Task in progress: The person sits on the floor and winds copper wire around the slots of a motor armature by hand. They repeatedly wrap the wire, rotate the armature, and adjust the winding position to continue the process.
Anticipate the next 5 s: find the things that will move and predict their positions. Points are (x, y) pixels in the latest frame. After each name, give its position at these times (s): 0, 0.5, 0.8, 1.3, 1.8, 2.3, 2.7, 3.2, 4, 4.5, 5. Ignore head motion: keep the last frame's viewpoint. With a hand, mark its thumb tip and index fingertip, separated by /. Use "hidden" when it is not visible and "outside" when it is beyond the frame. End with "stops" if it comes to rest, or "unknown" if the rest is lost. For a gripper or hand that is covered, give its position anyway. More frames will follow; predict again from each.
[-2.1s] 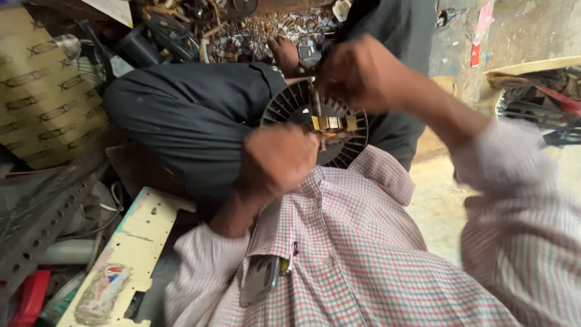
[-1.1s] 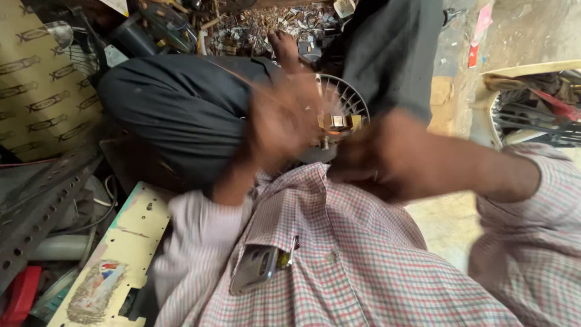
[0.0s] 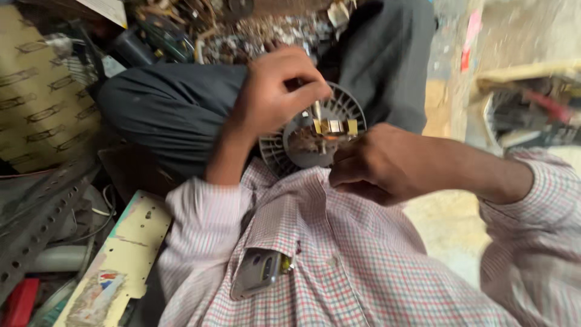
thin copper wire: (332, 145) (340, 130) (323, 76) (322, 103) (333, 141) (272, 100) (344, 109) (336, 48) (342, 49) (299, 97) (321, 115)
left hand: (324, 104)/(319, 100) (343, 105)/(336, 97) (309, 139)/(303, 137) (317, 153)/(313, 149) (317, 151)/(320, 141) (327, 132)/(329, 120) (332, 108)/(319, 102) (311, 144)/(302, 135) (314, 153)/(293, 109) (316, 144)/(292, 95) (325, 142)/(321, 135)
right hand: (353, 164)/(346, 158) (358, 152)/(361, 145) (338, 88)/(333, 81) (342, 117)/(332, 112) (348, 148)/(338, 140) (344, 172)/(338, 168) (358, 127)/(349, 116) (334, 93)/(326, 87) (350, 65)/(347, 42) (331, 114)/(304, 98) (330, 119)/(327, 114)

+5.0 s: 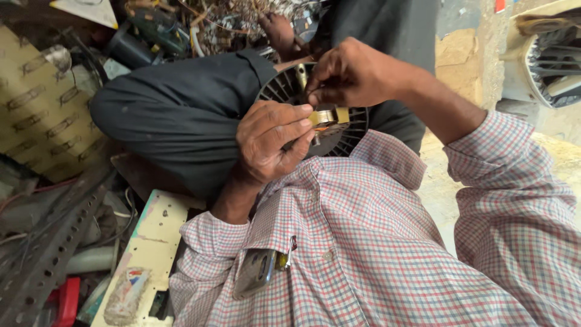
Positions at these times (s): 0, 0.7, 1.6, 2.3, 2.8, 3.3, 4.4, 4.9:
motor armature with metal shaft: (322, 119) (309, 123) (310, 123) (307, 119) (307, 119) (305, 119) (294, 103) (294, 103)
thin copper wire: (310, 100) (316, 130) (299, 81) (301, 66) (302, 75) (316, 117) (312, 127) (317, 137)
left hand: (310, 131)/(304, 123) (317, 151)/(316, 142) (313, 141)/(314, 136) (297, 113)/(287, 111) (315, 133)/(303, 127) (301, 134)/(296, 133) (310, 136)/(308, 128) (317, 115)/(316, 109)
right hand: (320, 103)/(317, 98) (337, 121)/(330, 116) (329, 93)/(323, 86) (332, 54)/(326, 51) (325, 79)/(318, 75) (329, 106)/(327, 100) (332, 131)/(319, 131) (349, 163)/(334, 160)

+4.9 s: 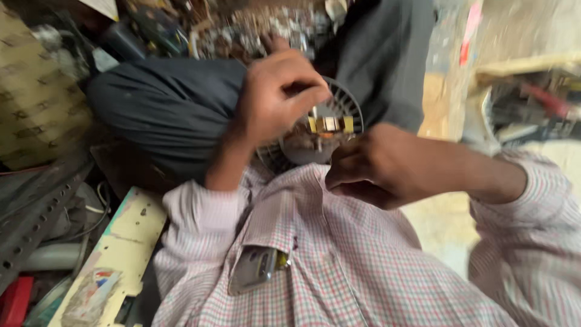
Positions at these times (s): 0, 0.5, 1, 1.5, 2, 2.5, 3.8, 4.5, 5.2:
thin copper wire: (330, 145) (336, 133) (340, 106) (342, 64) (316, 78) (318, 67) (350, 68) (332, 135) (318, 143)
left hand: (334, 124)/(334, 118) (336, 101)/(331, 92) (340, 94)/(327, 83) (333, 97)/(316, 93) (324, 107)/(313, 102) (313, 130)/(308, 125) (336, 107)/(324, 100) (322, 84)/(314, 81) (322, 139)/(322, 130)
right hand: (357, 173)/(344, 169) (360, 151)/(361, 143) (349, 108)/(353, 105) (353, 78)/(353, 75) (336, 79)/(331, 75) (331, 89)/(322, 82) (350, 93)/(344, 83) (351, 150)/(338, 140) (337, 156)/(341, 153)

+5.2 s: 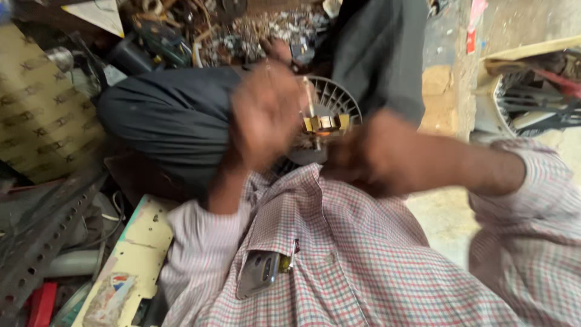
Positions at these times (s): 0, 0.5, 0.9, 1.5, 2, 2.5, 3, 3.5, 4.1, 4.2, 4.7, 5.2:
motor armature with metal shaft: (320, 126) (320, 126) (320, 126) (320, 126) (309, 121) (329, 116) (325, 134) (312, 127) (294, 128) stops
thin copper wire: (318, 144) (330, 133) (343, 61) (324, 78) (317, 94) (306, 68) (308, 63) (294, 84) (310, 146) (313, 135) (312, 139) (359, 70)
left hand: (321, 139)/(320, 131) (330, 100)/(325, 93) (343, 96)/(328, 91) (317, 100)/(307, 97) (308, 94)/(303, 91) (322, 141)/(321, 135) (312, 140)/(311, 128) (309, 147)/(302, 148) (303, 108)/(300, 102) (301, 143)/(297, 131) (309, 98)/(295, 96) (266, 96)/(262, 96)
right hand: (337, 155)/(342, 153) (351, 150)/(342, 145) (342, 53)/(342, 51) (339, 72)/(341, 69) (338, 109)/(347, 107) (311, 77)/(311, 66) (308, 78)/(309, 70) (304, 89)/(306, 76) (328, 175)/(322, 172) (326, 153)/(324, 150) (328, 165)/(322, 161) (370, 75)/(370, 81)

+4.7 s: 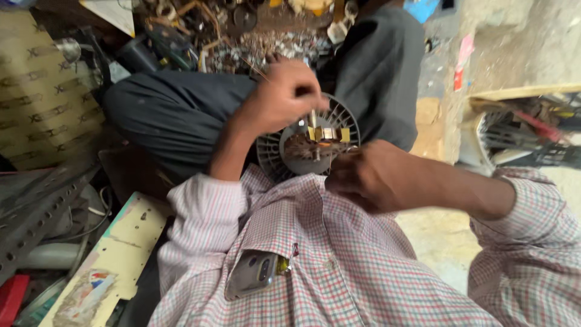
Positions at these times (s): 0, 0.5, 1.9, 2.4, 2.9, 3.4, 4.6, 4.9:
motor armature with metal shaft: (320, 138) (320, 138) (320, 138) (320, 138) (320, 138) (325, 127) (317, 127) (316, 125)
thin copper wire: (329, 145) (379, 82) (325, 85) (335, 138) (330, 142) (323, 136) (340, 129) (314, 87)
left hand: (329, 105)/(315, 102) (290, 99)/(286, 99) (320, 136)/(316, 135) (324, 147)/(327, 136) (328, 105)/(330, 97) (321, 142)/(314, 138) (341, 106)/(333, 96) (311, 138)/(303, 127)
right hand: (343, 171)/(338, 167) (387, 89)/(385, 94) (336, 91)/(329, 87) (347, 144)/(333, 138) (346, 161)/(338, 150) (334, 101)/(333, 95) (361, 145)/(351, 141) (331, 95)/(325, 83)

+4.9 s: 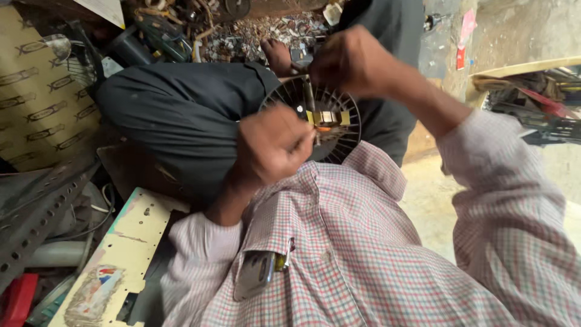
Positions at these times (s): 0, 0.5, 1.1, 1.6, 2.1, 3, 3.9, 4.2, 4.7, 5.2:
motor armature with metal shaft: (321, 121) (321, 121) (321, 121) (321, 121) (309, 127) (321, 125) (308, 132) (309, 126) (312, 119) (312, 119)
thin copper wire: (312, 84) (325, 132) (326, 133) (326, 138) (333, 128) (313, 95) (329, 132) (298, 96) (327, 135) (326, 138)
left hand: (309, 135)/(300, 124) (321, 146)/(319, 140) (318, 140)/(319, 133) (329, 93)/(324, 90) (330, 108)/(322, 99) (316, 144)/(308, 144) (329, 100)/(321, 92) (304, 146)/(298, 142) (315, 146)/(317, 135) (329, 106)/(329, 98)
right hand: (329, 92)/(323, 80) (339, 137)/(332, 131) (333, 137)/(335, 128) (343, 162)/(336, 157) (352, 129)/(343, 125) (333, 101)/(324, 95) (352, 131)/(347, 125) (318, 108)/(310, 105) (335, 146)/(335, 134) (342, 161)/(344, 154)

